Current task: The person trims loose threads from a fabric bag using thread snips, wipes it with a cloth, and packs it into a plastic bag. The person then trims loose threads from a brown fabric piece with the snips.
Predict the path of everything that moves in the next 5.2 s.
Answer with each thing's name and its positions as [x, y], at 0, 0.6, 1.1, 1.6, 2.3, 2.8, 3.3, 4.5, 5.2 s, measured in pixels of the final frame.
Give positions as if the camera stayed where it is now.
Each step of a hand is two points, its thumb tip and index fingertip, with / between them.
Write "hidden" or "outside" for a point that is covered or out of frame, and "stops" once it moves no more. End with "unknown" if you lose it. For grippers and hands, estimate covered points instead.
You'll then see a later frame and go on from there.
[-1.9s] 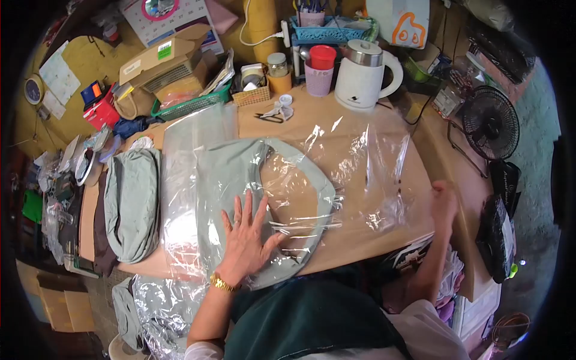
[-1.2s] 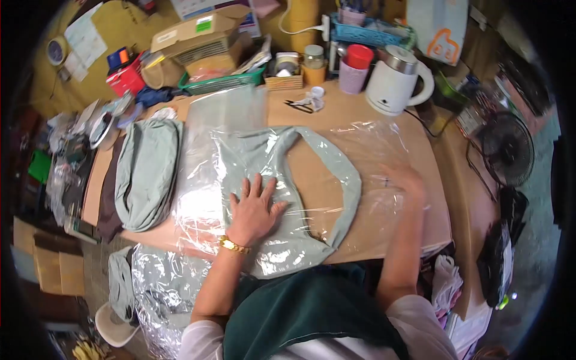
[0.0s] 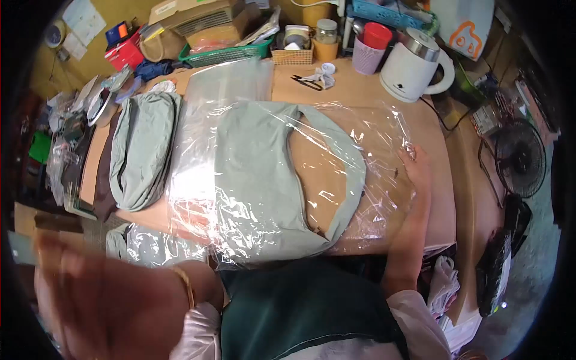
pale green fabric shoulder bag: [268, 182] [268, 182] [255, 118] [212, 160] [211, 178] [210, 183] [204, 187] [216, 198] [207, 211]
clear plastic bag: [304, 180] [307, 176] [262, 82] [256, 156] [242, 173] [232, 179] [231, 189] [233, 199] [241, 209]

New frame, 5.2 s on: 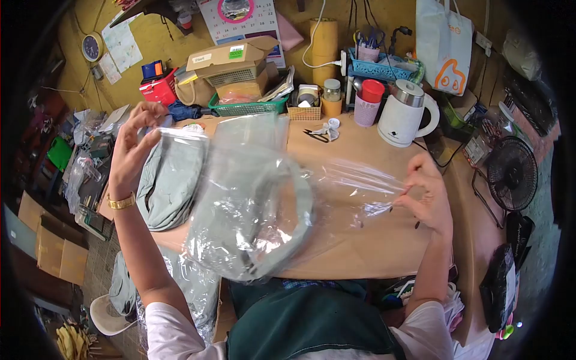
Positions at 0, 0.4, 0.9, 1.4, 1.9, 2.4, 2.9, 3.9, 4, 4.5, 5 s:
pale green fabric shoulder bag: [243, 211] [236, 231] [237, 199] [225, 198] stops
clear plastic bag: [270, 202] [268, 219] [262, 206] [252, 206] stops
left hand: [143, 133]/[145, 140] [277, 167]/[268, 117] [301, 205]/[311, 185] [298, 216]/[316, 200] [311, 218]/[306, 217] [291, 227]/[282, 224] [309, 225]/[307, 218] [311, 240]/[313, 231] [311, 239]/[313, 228] [313, 232]/[315, 222] [308, 227]/[312, 216]
right hand: [392, 208]/[404, 197] [358, 177]/[359, 160] [338, 168]/[340, 169] [310, 186]/[316, 177] [318, 186]/[325, 171] [298, 223]/[301, 220] [318, 210]/[316, 209] [315, 225]/[322, 223] [313, 232]/[319, 228] [317, 229]/[319, 215] [310, 228]/[313, 216]

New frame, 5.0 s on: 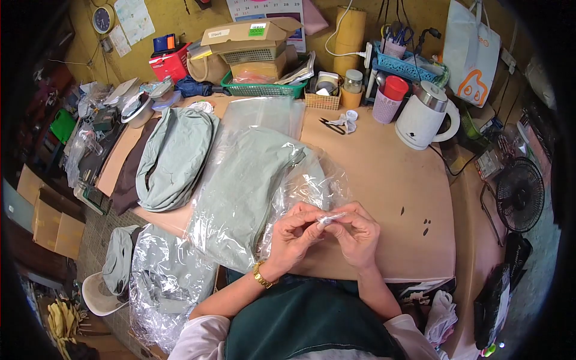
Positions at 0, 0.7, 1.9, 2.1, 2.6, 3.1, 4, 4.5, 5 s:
pale green fabric shoulder bag: [247, 192] [247, 192] [247, 192] [247, 192] [247, 192] [247, 192] [247, 192] [306, 200] [377, 200]
clear plastic bag: [264, 198] [264, 199] [258, 198] [260, 199] [259, 199] [259, 199] [260, 200] [334, 166] [329, 201]
left hand: [324, 227]/[330, 215] [328, 242]/[334, 238] [320, 228]/[321, 223] [315, 224]/[315, 219] [325, 241]/[326, 230] [326, 237]/[319, 222] [321, 238]/[323, 231] [382, 60]/[375, 40] [236, 186]/[229, 169]
right hand: [325, 227]/[330, 215] [334, 215]/[337, 222] [334, 227]/[332, 224] [342, 234]/[341, 229] [333, 226]/[337, 224] [337, 226]/[338, 223] [345, 225]/[342, 226] [347, 204]/[337, 196] [416, 208]/[422, 182]

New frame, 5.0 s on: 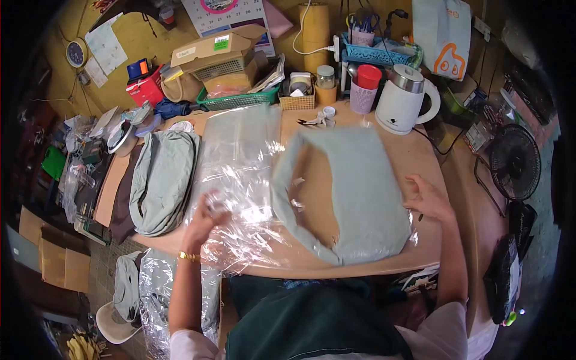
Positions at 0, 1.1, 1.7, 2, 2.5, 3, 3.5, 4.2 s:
pale green fabric shoulder bag: [358, 196] [350, 200] [348, 201] [348, 201] [348, 201] [347, 203] [202, 237] [180, 288]
clear plastic bag: [315, 202] [309, 205] [308, 210] [303, 211] [297, 209] [298, 215] [186, 264] [181, 302]
left hand: [221, 201]/[213, 186] [221, 206]/[232, 205] [267, 190]/[262, 170] [232, 180]/[219, 174] [181, 165]/[170, 166] [220, 208]/[195, 193] [134, 301]/[119, 298] [179, 335]/[164, 333]
right hand: [405, 195]/[408, 168] [348, 150]/[351, 150] [331, 166]/[335, 154] [328, 178]/[336, 159] [328, 177]/[337, 158] [357, 172]/[359, 155] [251, 228]/[241, 212] [210, 296]/[189, 278]

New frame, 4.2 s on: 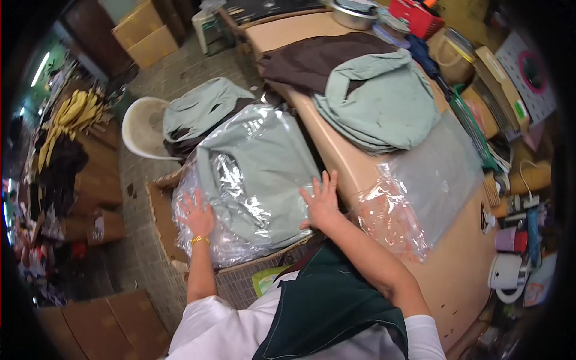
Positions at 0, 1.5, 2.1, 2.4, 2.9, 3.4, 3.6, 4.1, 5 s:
pale green fabric shoulder bag: [268, 175] [285, 188] stops
clear plastic bag: [250, 184] [268, 190] stops
green fabric bag with brown lining: [364, 90] [381, 81] [385, 55] [454, 186] [445, 261] [443, 259] [448, 262] [440, 265] [457, 290]
black thread snips: [482, 219] [475, 254] [474, 251] [509, 299] [481, 273] [485, 295] [461, 267] [457, 256] [506, 253]
left hand: [209, 207]/[196, 190] [387, 107]/[383, 100] [406, 19]/[398, 19] [463, 270]/[481, 249] [441, 272]/[445, 267] [427, 269]/[424, 262] [441, 308]/[446, 304] [412, 287]/[433, 266] [453, 272]/[466, 267]
right hand: [305, 226]/[303, 189] [471, 247]/[469, 254] [473, 245]/[469, 247] [510, 279]/[506, 271] [478, 273]/[476, 270] [481, 289]/[477, 287] [462, 269]/[462, 263] [458, 254]/[459, 255] [503, 242]/[495, 240]

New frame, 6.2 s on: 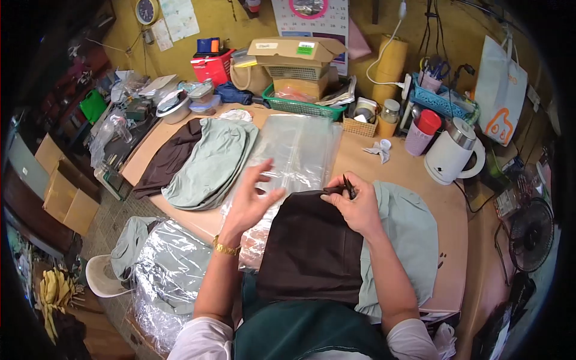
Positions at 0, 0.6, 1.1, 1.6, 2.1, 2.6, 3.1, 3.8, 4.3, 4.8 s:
green fabric bag with brown lining: [351, 247] [339, 254] [338, 254] [342, 252] [341, 259] stops
black thread snips: [347, 186] [338, 200] [337, 213] [351, 214] [346, 212] [317, 212] [319, 208] [345, 209] [323, 209] [318, 208]
left hand: [285, 192]/[274, 163] [291, 190]/[293, 181] [300, 200]/[305, 192] [272, 200]/[274, 186] [292, 201]/[299, 206] [297, 203]/[303, 208] [302, 210]/[303, 214] [304, 202]/[309, 204] [298, 197]/[306, 205] [303, 202]/[309, 209]
right hand: [324, 195]/[330, 185] [316, 205]/[322, 206] [318, 212]/[326, 210] [332, 210]/[340, 209] [329, 218]/[337, 205] [322, 222]/[328, 213] [322, 216]/[332, 209] [323, 206]/[333, 206] [327, 217]/[332, 201] [326, 215]/[326, 206]

